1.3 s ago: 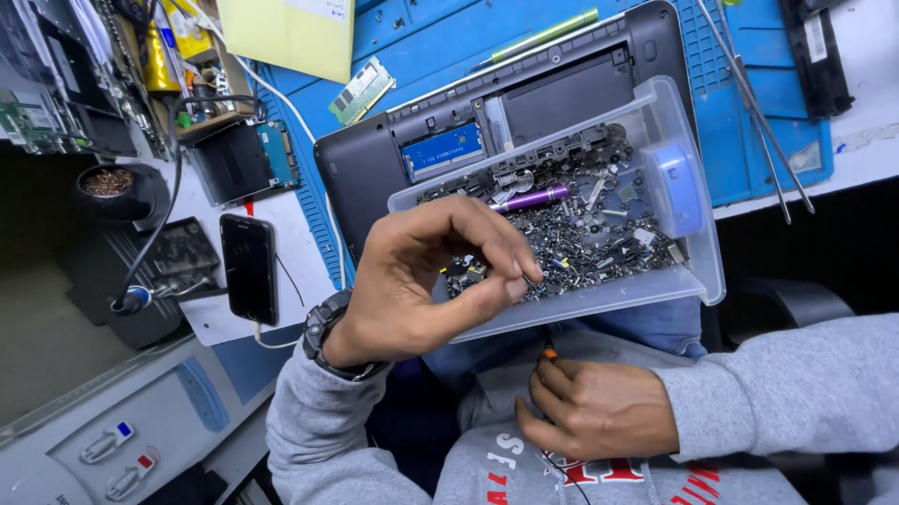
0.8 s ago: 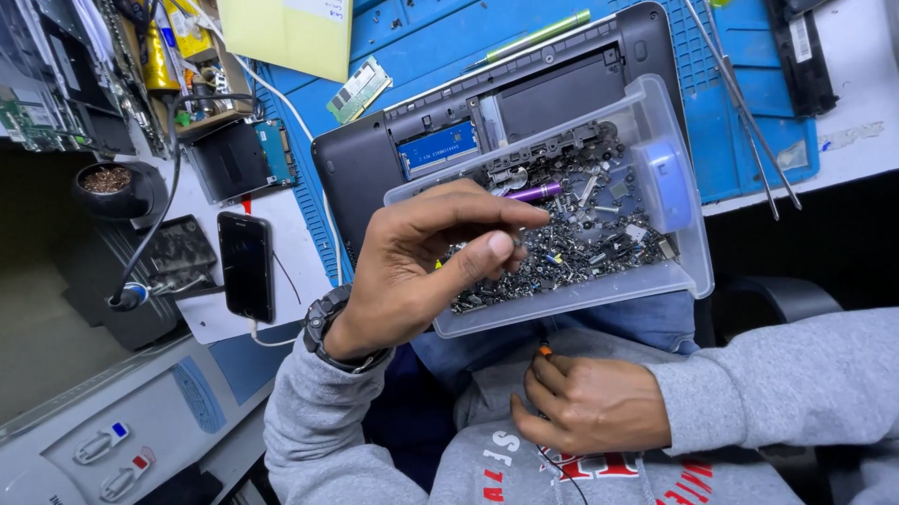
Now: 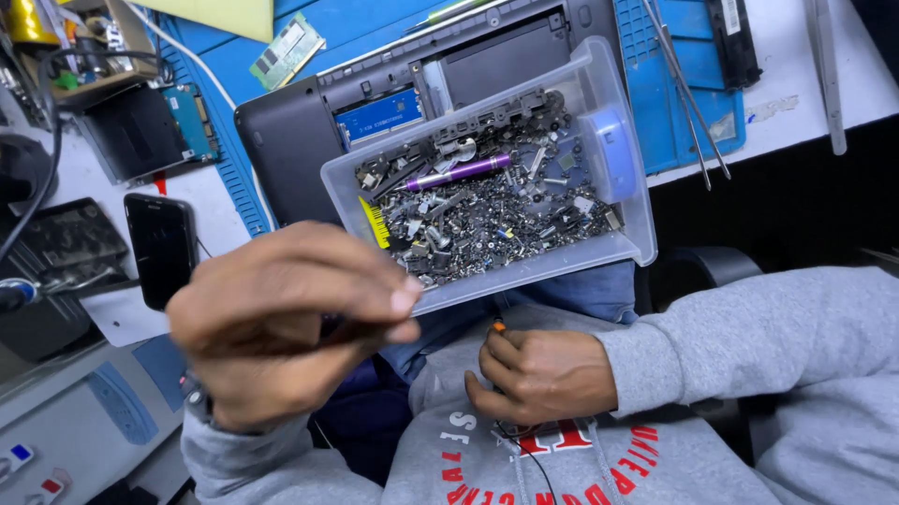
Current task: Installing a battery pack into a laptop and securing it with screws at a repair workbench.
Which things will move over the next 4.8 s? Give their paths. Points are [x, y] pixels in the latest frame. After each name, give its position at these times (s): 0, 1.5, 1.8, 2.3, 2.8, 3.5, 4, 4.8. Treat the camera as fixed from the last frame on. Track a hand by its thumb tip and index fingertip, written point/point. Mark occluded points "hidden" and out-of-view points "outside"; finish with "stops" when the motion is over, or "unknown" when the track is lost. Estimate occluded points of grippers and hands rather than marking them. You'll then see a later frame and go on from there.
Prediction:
orange-handled screwdriver: [499, 327] [496, 358] [495, 357] [496, 359] [442, 387] [310, 368] [321, 416] [428, 398]
tiny screw: [420, 290] [317, 329] [308, 321] hidden hidden hidden [315, 363] hidden
left hand: [414, 327]/[397, 307] [316, 324]/[312, 330] [306, 325]/[303, 319] [313, 321]/[305, 311] [289, 322]/[295, 303] [288, 329]/[275, 313] [311, 365]/[312, 364] [454, 232]/[515, 212]
right hand: [483, 390]/[474, 378] [510, 362]/[476, 362] [511, 360]/[475, 362] [510, 361]/[474, 363] [456, 404]/[449, 395] [328, 380]/[322, 377] [347, 434]/[332, 433] [491, 416]/[476, 411]

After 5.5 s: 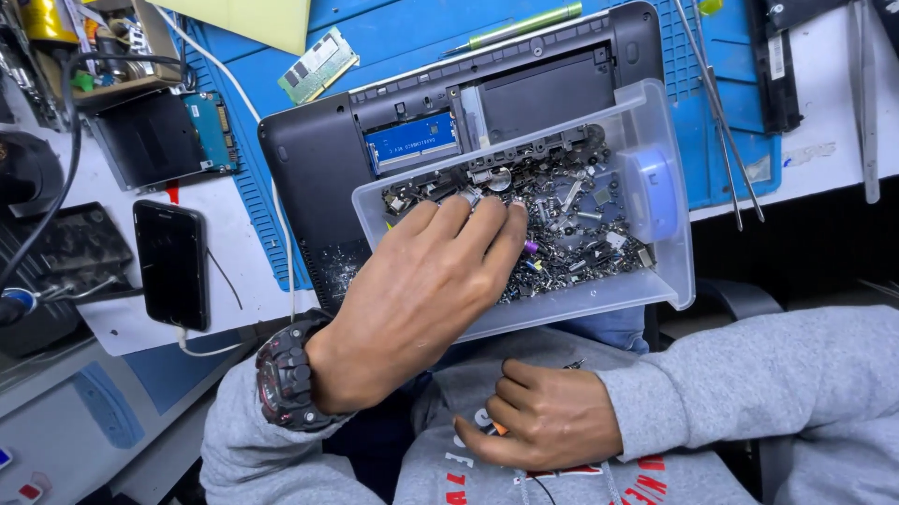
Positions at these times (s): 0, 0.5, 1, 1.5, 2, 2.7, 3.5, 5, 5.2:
purple metal screwdriver: [528, 245] [513, 291] stops
left hand: [489, 237]/[513, 207] [491, 263]/[516, 235] [483, 229]/[515, 204] [483, 220]/[518, 205] [479, 217]/[478, 246] [476, 214]/[483, 207] [476, 241]/[490, 262] [512, 203]/[510, 229] [514, 204]/[507, 235]

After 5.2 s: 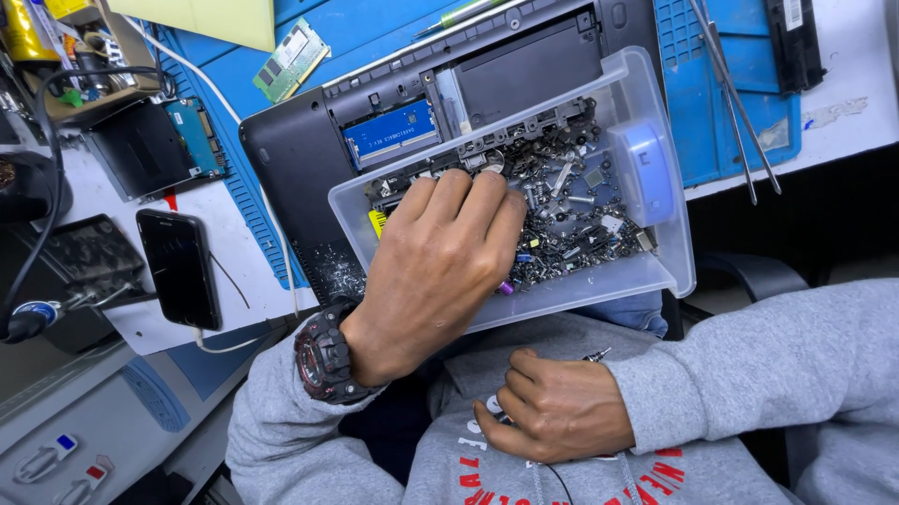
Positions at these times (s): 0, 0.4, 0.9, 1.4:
left hand: [499, 193]/[495, 226] [506, 193]/[503, 217] [540, 211]/[545, 195] [533, 197]/[540, 214]
right hand: [503, 415]/[478, 408] [502, 413]/[478, 408] [503, 418]/[480, 413] [520, 432]/[495, 427]

